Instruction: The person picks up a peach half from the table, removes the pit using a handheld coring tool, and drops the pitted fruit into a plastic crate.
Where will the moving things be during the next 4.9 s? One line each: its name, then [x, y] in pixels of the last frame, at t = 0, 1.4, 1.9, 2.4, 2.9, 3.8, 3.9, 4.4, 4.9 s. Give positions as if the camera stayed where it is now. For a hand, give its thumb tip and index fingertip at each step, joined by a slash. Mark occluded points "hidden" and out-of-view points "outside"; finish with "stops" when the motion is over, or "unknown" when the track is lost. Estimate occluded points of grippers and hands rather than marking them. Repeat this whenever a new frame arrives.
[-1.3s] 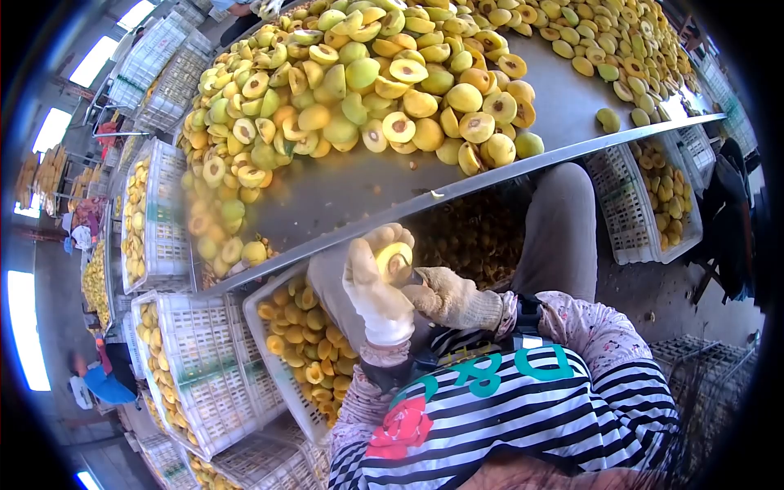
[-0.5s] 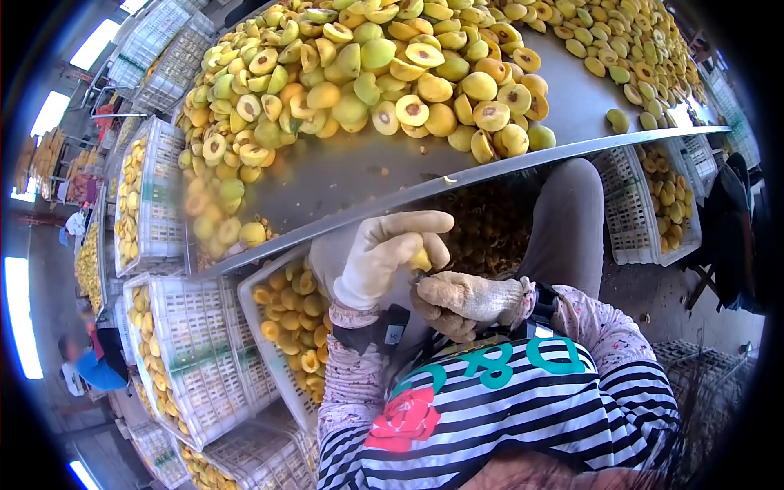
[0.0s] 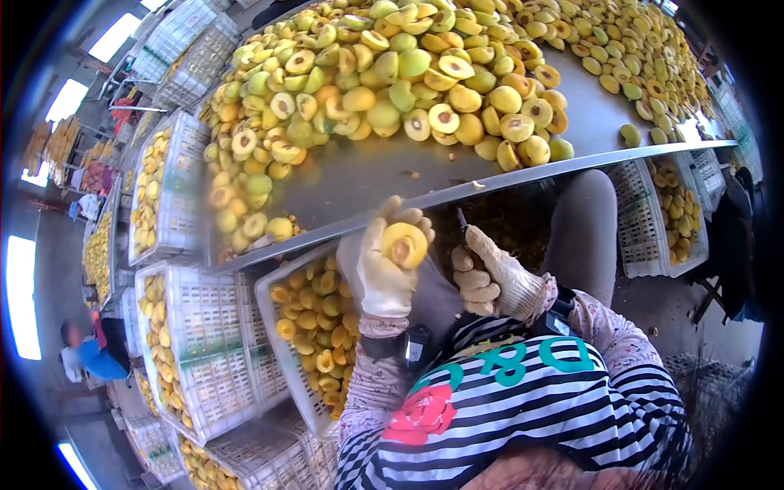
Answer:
metal loop coring tool: [466, 230] [520, 204] [516, 211] [469, 254] [455, 274] [466, 255] [469, 260] [464, 256] [461, 261]
yellow peach half: [418, 125] hidden [458, 172] [462, 235] [443, 255] [465, 226] [471, 232] [460, 231] [463, 236]
left hand: [374, 219]/[395, 201] [429, 143]/[422, 113] [472, 183]/[459, 161] [425, 200]/[459, 214] [418, 217]/[442, 212] [431, 201]/[442, 189] [446, 200]/[459, 190] [424, 207]/[440, 190] [452, 207]/[476, 198]
right hand: [477, 225]/[472, 267] [525, 219]/[516, 234] [518, 229]/[512, 245] [460, 268]/[457, 265] [452, 286]/[462, 309] [458, 265]/[463, 284] [464, 272]/[467, 292] [459, 272]/[467, 294] [463, 266]/[476, 296]

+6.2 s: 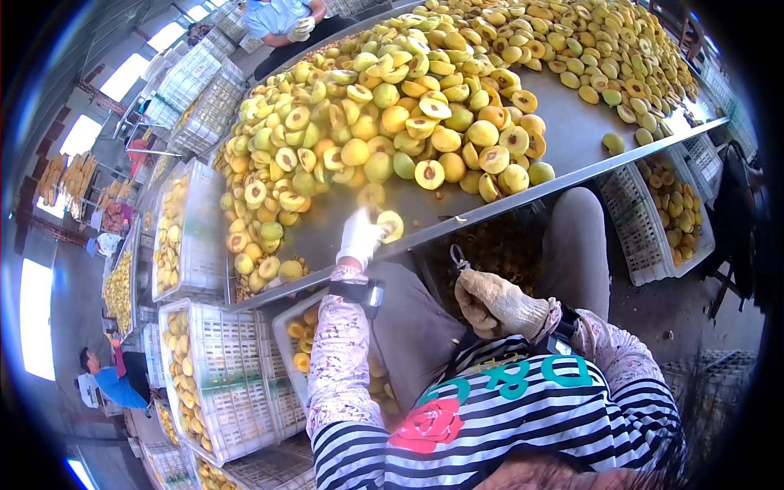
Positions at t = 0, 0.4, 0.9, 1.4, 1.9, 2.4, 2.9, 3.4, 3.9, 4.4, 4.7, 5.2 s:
metal loop coring tool: [462, 263] [435, 285] [440, 299] [489, 281] [449, 265] [467, 253] [455, 257] [454, 269] [457, 260] [449, 312] [445, 280] [438, 292]
pale yellow peach half: [388, 227] [421, 269] [427, 275] [453, 260] hidden hidden hidden hidden hidden hidden hidden hidden
golden peach half: [371, 197] [371, 197] [371, 197] [371, 197] [371, 197] [371, 197] [418, 244] [426, 277] [423, 271] [422, 265] [424, 266] [425, 272]
left hand: [386, 219]/[377, 209] [394, 252]/[415, 245] [406, 241]/[439, 253] [439, 223]/[466, 227] [327, 368]/[318, 370] [366, 197]/[356, 183] [416, 247]/[411, 228] [419, 268]/[424, 259] [423, 257]/[431, 255] [392, 245]/[411, 243] [391, 251]/[412, 239] [397, 257]/[420, 251]
right hand: [463, 276]/[475, 307] [427, 297]/[435, 312] [431, 311]/[432, 315] [490, 281]/[503, 311] [450, 272]/[455, 299] [464, 261]/[470, 288] [452, 273]/[464, 288] [436, 287]/[437, 269] [445, 277]/[445, 259] [446, 324]/[444, 310] [438, 290]/[440, 296] [425, 305]/[424, 301]

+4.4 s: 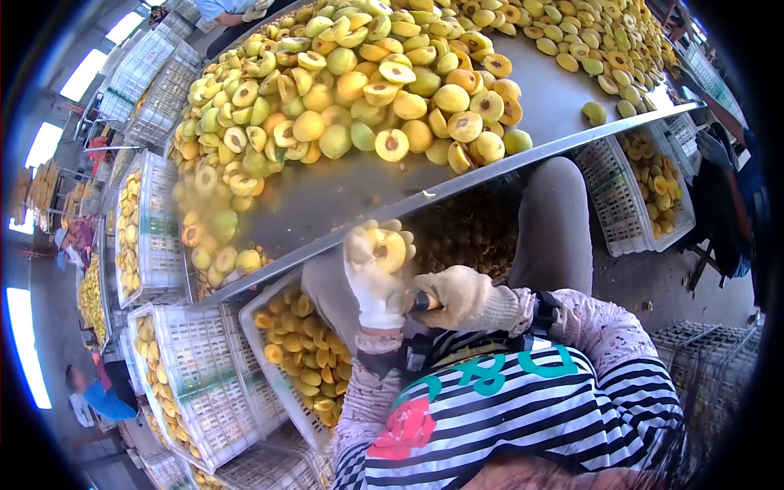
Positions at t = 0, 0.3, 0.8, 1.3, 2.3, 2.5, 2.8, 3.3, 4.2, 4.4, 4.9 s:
metal loop coring tool: [421, 300] [414, 266] [408, 280] [416, 275] [412, 255] [414, 255] [409, 269] [414, 262] [412, 292] [411, 285] [400, 287]
golden peach half: [387, 250] [389, 252] [391, 262] [400, 255] [389, 241] [390, 241] [393, 239] [395, 243] [404, 278] [398, 275] [378, 273]
left hand: [352, 230]/[374, 225] [350, 239]/[375, 222] [356, 247]/[384, 237] [376, 253]/[394, 233] [345, 235]/[372, 209] [343, 233]/[372, 208] [369, 242]/[391, 218] [352, 240]/[385, 219] [402, 259]/[413, 271] [400, 254]/[413, 268] [359, 256]/[383, 258]
right hand: [419, 314]/[415, 298] [407, 279]/[410, 284] [394, 299]/[392, 290] [402, 298]/[400, 296] [397, 273]/[395, 269] [399, 272]/[400, 265] [399, 287]/[401, 306] [398, 281]/[399, 277] [406, 307]/[422, 324] [399, 301]/[414, 321] [387, 306]/[405, 319]

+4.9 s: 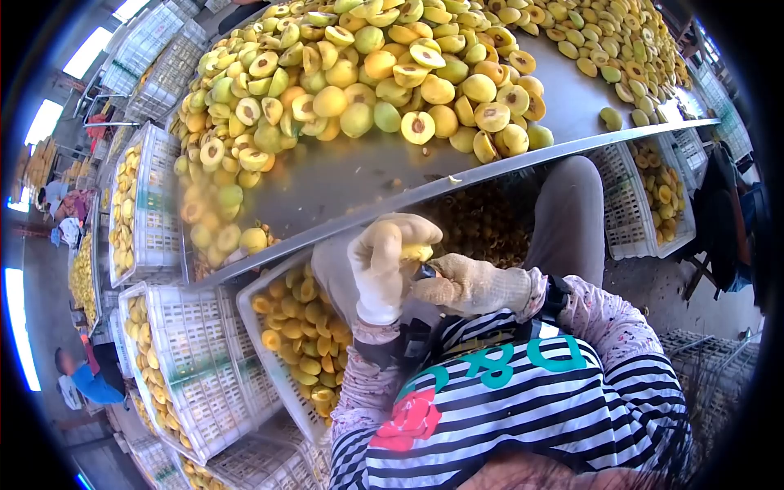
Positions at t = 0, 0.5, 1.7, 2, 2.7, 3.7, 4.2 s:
metal loop coring tool: [426, 272] [431, 272] [417, 301] [416, 301] [444, 271] [493, 228] [496, 203]
golden peach half: [415, 254] [418, 252] [409, 293] [414, 292] [406, 260] hidden hidden
left hand: [397, 234]/[420, 239] [399, 229]/[427, 233] [410, 276]/[421, 292] [421, 266]/[427, 288] [375, 232]/[393, 232] [475, 227]/[472, 195] [424, 129]/[411, 111]
right hand: [414, 291]/[429, 305] [414, 285]/[432, 301] [409, 317]/[441, 333] [405, 312]/[435, 328] [464, 263]/[473, 310] [489, 241]/[482, 257] [502, 212]/[490, 216]

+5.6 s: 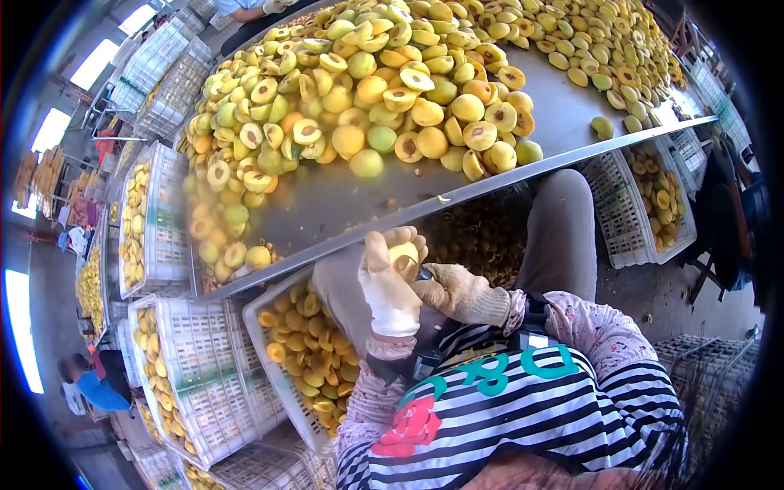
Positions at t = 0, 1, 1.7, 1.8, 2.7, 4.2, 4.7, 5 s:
metal loop coring tool: [424, 273] [426, 284] [407, 253] [412, 248] [446, 246] [422, 292] [413, 290] [436, 274]
yellow peach half with reddish pit: [403, 257] [424, 266] hidden hidden hidden hidden hidden hidden
yellow-green peach half: [366, 163] [366, 163] [366, 163] [366, 163] [411, 224] [405, 276] [405, 266] [405, 260]
left hand: [369, 233]/[400, 235] [399, 240]/[430, 262] [308, 318]/[303, 314] [301, 269]/[301, 259] [388, 217]/[404, 196] [374, 244]/[402, 244] [398, 223]/[430, 228] [383, 227]/[403, 219]
right hand: [410, 287]/[415, 288] [433, 289]/[446, 321] [416, 262]/[425, 296] [419, 255]/[428, 290] [445, 259]/[452, 282] [413, 308]/[418, 320] [416, 292]/[437, 313] [432, 309]/[438, 300]

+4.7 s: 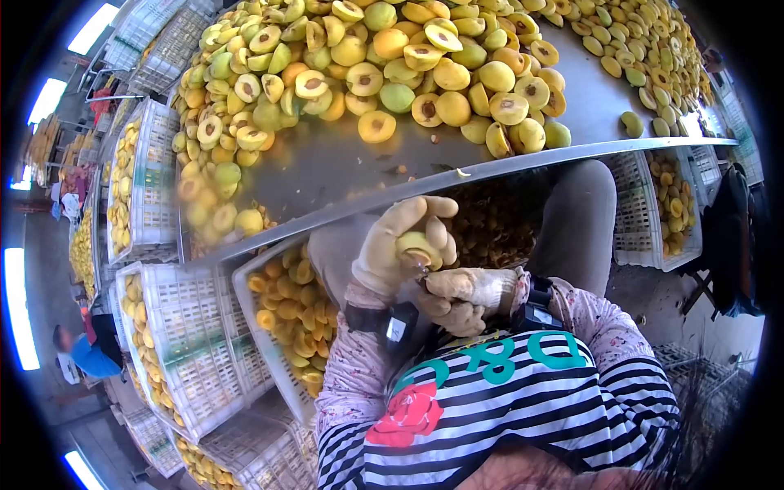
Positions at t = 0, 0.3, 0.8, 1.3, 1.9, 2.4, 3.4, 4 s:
metal loop coring tool: [424, 278] [450, 260] [424, 274] [423, 247] [402, 255] [406, 258] [382, 267] [407, 260]
yellow-green peach half: [418, 250] [415, 240] [359, 296] hidden hidden hidden hidden hidden
left hand: [414, 199]/[450, 209] [394, 200]/[416, 192] [338, 270]/[353, 250] [279, 329]/[263, 324] [364, 367]/[347, 352] [342, 376]/[331, 366] [324, 347]/[300, 331] [311, 267]/[301, 262]
right hand: [429, 282]/[448, 306] [441, 299]/[449, 288] [422, 314]/[426, 312] [415, 268]/[424, 278] [397, 277]/[407, 284] [400, 278]/[410, 287] [378, 288]/[391, 295] [400, 282]/[412, 289]

